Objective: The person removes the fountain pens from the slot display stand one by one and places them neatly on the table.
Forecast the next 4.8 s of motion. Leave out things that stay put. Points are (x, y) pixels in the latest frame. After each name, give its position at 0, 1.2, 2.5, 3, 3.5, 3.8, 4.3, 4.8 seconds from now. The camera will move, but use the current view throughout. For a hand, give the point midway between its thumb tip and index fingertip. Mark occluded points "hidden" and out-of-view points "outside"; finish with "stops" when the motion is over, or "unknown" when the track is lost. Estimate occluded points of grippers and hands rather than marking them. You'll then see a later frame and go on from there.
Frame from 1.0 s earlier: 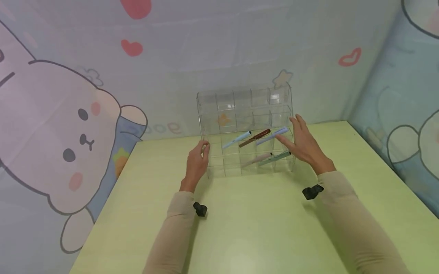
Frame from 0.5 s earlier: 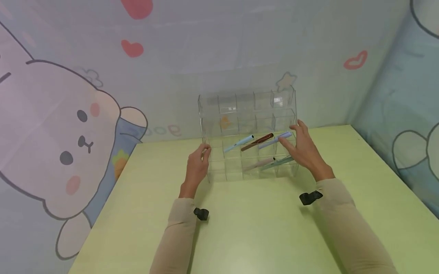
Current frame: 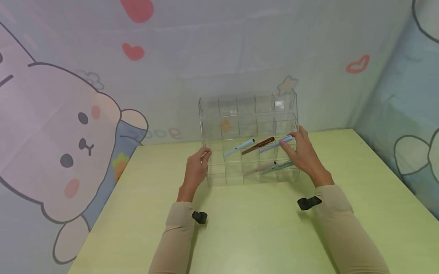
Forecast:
lavender fountain pen: (276, 145) (283, 141) (317, 125) (320, 127) (314, 130) (308, 132) (298, 136) (277, 144)
right hand: (280, 139) (283, 139) (317, 116) (319, 115) (314, 116) (307, 118) (296, 121) (274, 130)

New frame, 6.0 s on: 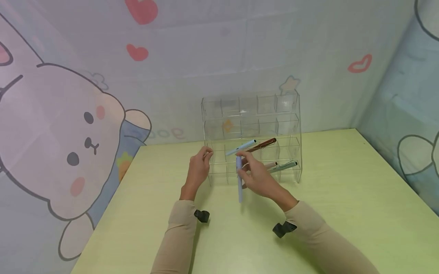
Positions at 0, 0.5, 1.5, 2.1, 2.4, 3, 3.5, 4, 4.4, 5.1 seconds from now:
lavender fountain pen: (239, 179) (234, 205) (233, 224) stops
right hand: (233, 161) (226, 183) (225, 202) (226, 206) (227, 207) (227, 197) (230, 182) (241, 165) (256, 147) (260, 142)

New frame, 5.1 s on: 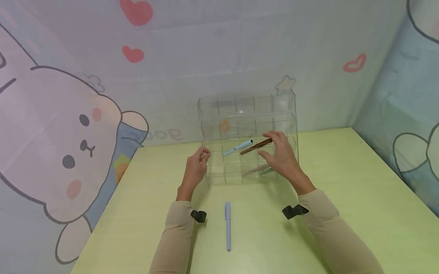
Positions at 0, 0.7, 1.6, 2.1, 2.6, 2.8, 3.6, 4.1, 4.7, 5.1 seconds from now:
brown fountain pen: (257, 146) (257, 146) (256, 146) (257, 145) (261, 143) (263, 141) (270, 135) (270, 136) (267, 141) (261, 146)
right hand: (257, 142) (258, 143) (258, 144) (257, 143) (259, 141) (262, 139) (274, 129) (272, 127) (268, 130) (262, 134)

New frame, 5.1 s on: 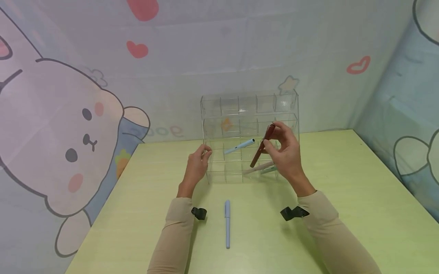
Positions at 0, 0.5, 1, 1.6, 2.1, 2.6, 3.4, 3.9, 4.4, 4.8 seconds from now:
brown fountain pen: (263, 145) (255, 153) (249, 164) (244, 175) (241, 193) (240, 208) (237, 223) stops
right hand: (264, 133) (257, 139) (249, 147) (240, 156) (235, 173) (233, 185) (231, 200) (231, 204) (231, 203) (231, 197)

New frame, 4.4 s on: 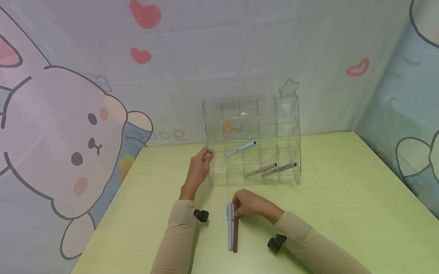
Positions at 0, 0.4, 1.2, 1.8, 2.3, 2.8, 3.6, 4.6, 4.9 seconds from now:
right hand: (233, 206) (233, 199) (237, 180) (243, 162) (248, 150) (248, 143) (245, 143) (245, 143) (248, 140)

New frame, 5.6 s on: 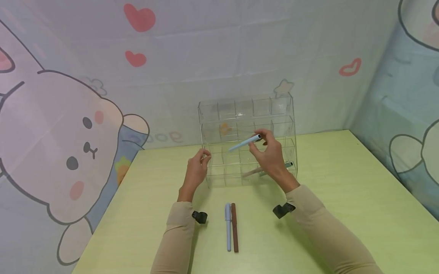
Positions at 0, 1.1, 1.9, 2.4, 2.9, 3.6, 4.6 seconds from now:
light blue fountain pen: (246, 142) (258, 146) (263, 149) (262, 159) (260, 167) (259, 174) (254, 176)
right hand: (249, 137) (261, 140) (261, 138) (255, 143) (249, 149) (246, 154) (245, 158)

